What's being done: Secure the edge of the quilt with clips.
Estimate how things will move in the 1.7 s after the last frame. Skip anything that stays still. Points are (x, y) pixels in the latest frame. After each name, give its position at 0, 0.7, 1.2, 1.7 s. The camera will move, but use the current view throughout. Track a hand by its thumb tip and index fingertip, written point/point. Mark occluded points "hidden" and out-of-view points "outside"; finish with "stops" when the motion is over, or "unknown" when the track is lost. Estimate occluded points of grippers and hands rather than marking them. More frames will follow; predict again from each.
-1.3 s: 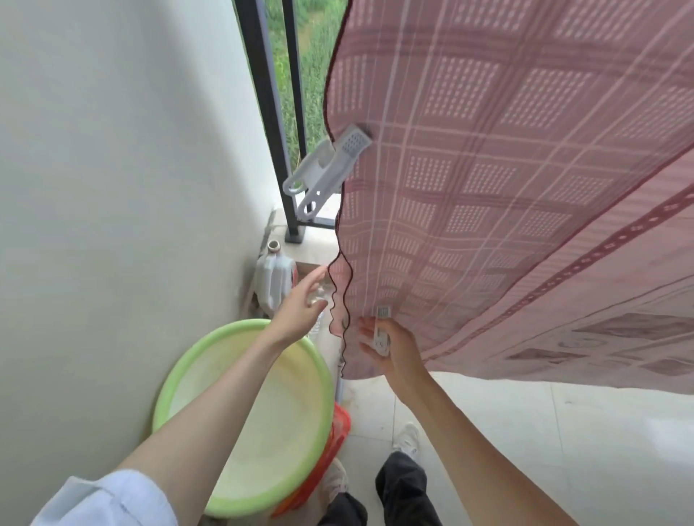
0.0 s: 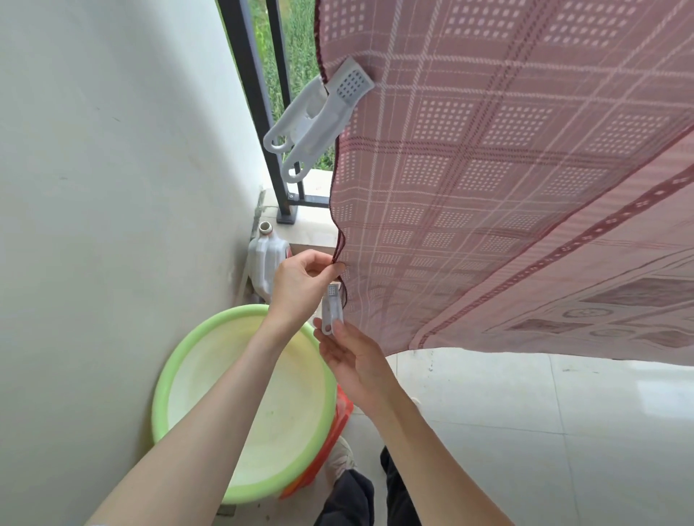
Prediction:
grey plastic clip: (332, 308) (340, 296) stops
left hand: (345, 263)/(341, 266) (336, 267)/(334, 271) (330, 279)/(318, 279) outside
right hand: (329, 323)/(323, 321) (335, 314)/(329, 312) (366, 318)/(355, 315) outside

